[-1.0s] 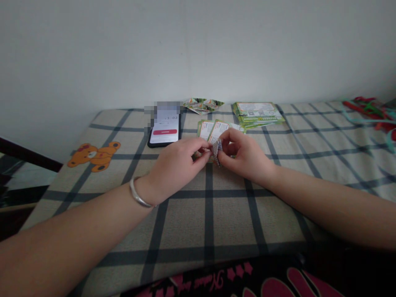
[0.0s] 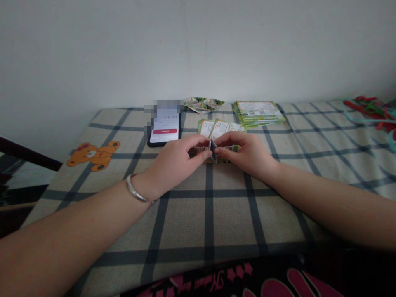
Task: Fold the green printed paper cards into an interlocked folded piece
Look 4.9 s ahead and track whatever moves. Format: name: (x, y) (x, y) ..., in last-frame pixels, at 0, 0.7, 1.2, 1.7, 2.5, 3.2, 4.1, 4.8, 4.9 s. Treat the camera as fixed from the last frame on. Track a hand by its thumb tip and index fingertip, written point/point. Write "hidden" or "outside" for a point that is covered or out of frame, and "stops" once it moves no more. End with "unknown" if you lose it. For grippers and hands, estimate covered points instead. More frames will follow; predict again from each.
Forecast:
left hand: (210, 152)/(212, 143) (208, 156)/(214, 147) (206, 160)/(213, 152) (202, 157)/(213, 155) (203, 160)/(210, 162) (211, 161)/(210, 154) (207, 155)/(207, 158) (205, 152)/(202, 155) (205, 153)/(202, 157)
right hand: (215, 151)/(214, 149) (218, 152)/(214, 151) (218, 156)/(213, 152) (220, 156)/(213, 153) (223, 159)/(218, 159) (221, 155)/(216, 153) (219, 155)/(220, 158) (219, 149)/(221, 150) (220, 150)/(221, 151)

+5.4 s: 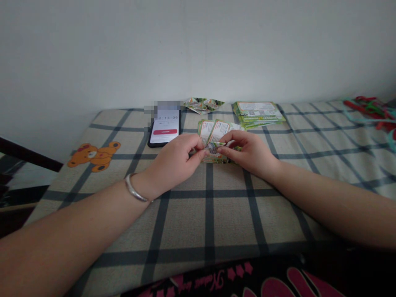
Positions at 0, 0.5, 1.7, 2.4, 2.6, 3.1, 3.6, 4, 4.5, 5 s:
left hand: (204, 151)/(201, 156) (210, 154)/(210, 152) (208, 156)/(208, 157) (201, 153)/(209, 145) (203, 154)/(211, 153) (209, 152)/(206, 157) (203, 150)/(206, 137) (201, 148)/(207, 136) (204, 150)/(209, 140) (210, 158)/(211, 141)
right hand: (216, 151)/(219, 149) (219, 154)/(219, 155) (219, 156)/(218, 159) (221, 155)/(223, 156) (222, 156)/(223, 155) (220, 153)/(220, 151) (229, 149)/(225, 138) (229, 147)/(228, 134) (232, 148)/(221, 148) (218, 154)/(218, 150)

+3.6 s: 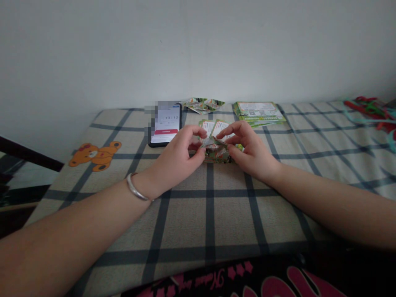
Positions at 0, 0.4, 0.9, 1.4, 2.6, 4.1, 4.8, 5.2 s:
folded green printed paper piece: (215, 150) (216, 149) (215, 151) (213, 151) (214, 155) (221, 160) stops
left hand: (203, 150)/(206, 137) (202, 148)/(208, 136) (205, 150)/(209, 140) (210, 158)/(211, 141) (210, 156)/(208, 156) (215, 162)/(213, 161) (214, 166)/(213, 163) (212, 164)/(213, 163)
right hand: (229, 149)/(226, 138) (230, 147)/(229, 135) (233, 148)/(222, 148) (219, 154)/(219, 150) (214, 156)/(215, 157) (229, 157)/(229, 157) (228, 158)/(225, 160) (222, 160)/(220, 162)

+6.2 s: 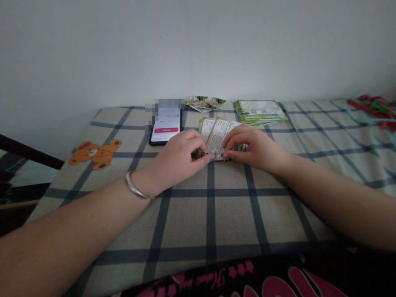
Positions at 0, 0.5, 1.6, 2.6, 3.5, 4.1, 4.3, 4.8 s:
folded green printed paper piece: (217, 156) (216, 158) (213, 162) stops
left hand: (212, 156)/(204, 155) (212, 159)/(205, 160) (210, 162)/(206, 161) (206, 167)/(209, 160) (201, 165)/(206, 165) (197, 171)/(204, 169) (193, 173)/(200, 169) (198, 175)/(198, 173)
right hand: (222, 155)/(226, 157) (221, 160)/(226, 159) (214, 162)/(220, 161) (218, 164)/(221, 158) (222, 163)/(218, 164) (229, 173)/(220, 171) (233, 170)/(224, 168) (235, 169)/(227, 168)

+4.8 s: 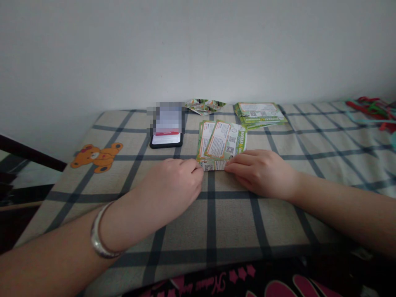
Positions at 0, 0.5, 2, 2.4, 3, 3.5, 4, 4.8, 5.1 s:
folded green printed paper piece: (214, 165) (212, 164) (220, 112) (214, 106) stops
green printed paper card: (226, 141) (226, 141) (226, 141) (226, 141) (226, 141) (223, 142) (225, 144) (220, 159) (220, 159)
left hand: (199, 179)/(199, 177) (201, 174)/(199, 175) (203, 176)/(212, 155) (204, 175)/(212, 159) (204, 175)/(214, 159) (203, 175)/(211, 159) (203, 173)/(207, 154) (210, 185)/(209, 154) (210, 184)/(210, 154)
right hand: (235, 173)/(227, 172) (226, 174)/(221, 171) (229, 115)/(231, 121) (222, 112)/(225, 116) (222, 116)/(219, 115) (226, 164)/(220, 131) (229, 167)/(221, 135) (230, 185)/(213, 152) (227, 184)/(211, 150)

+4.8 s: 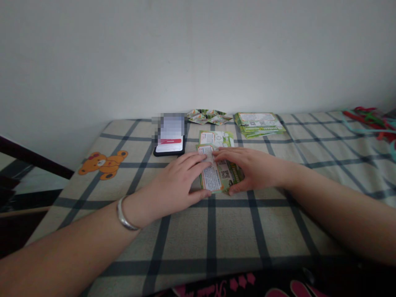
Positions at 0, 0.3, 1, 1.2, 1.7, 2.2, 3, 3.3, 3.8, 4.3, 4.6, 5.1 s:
left hand: (211, 193)/(210, 164) (211, 192)/(211, 163) (210, 180)/(211, 165) (210, 178)/(211, 165) (209, 174)/(208, 167) (208, 172)/(206, 166) (209, 182)/(211, 159) (205, 175)/(210, 155) (204, 174)/(211, 160) (204, 171)/(206, 164) (204, 170)/(205, 164) (205, 171)/(206, 169)
right hand: (229, 193)/(213, 161) (227, 193)/(212, 160) (229, 195)/(214, 164) (231, 189)/(215, 165) (230, 186)/(214, 165) (228, 184)/(215, 164) (224, 169)/(216, 162) (223, 163)/(216, 159) (223, 165)/(215, 159) (222, 186)/(219, 170) (224, 187)/(219, 171) (227, 184)/(219, 173)

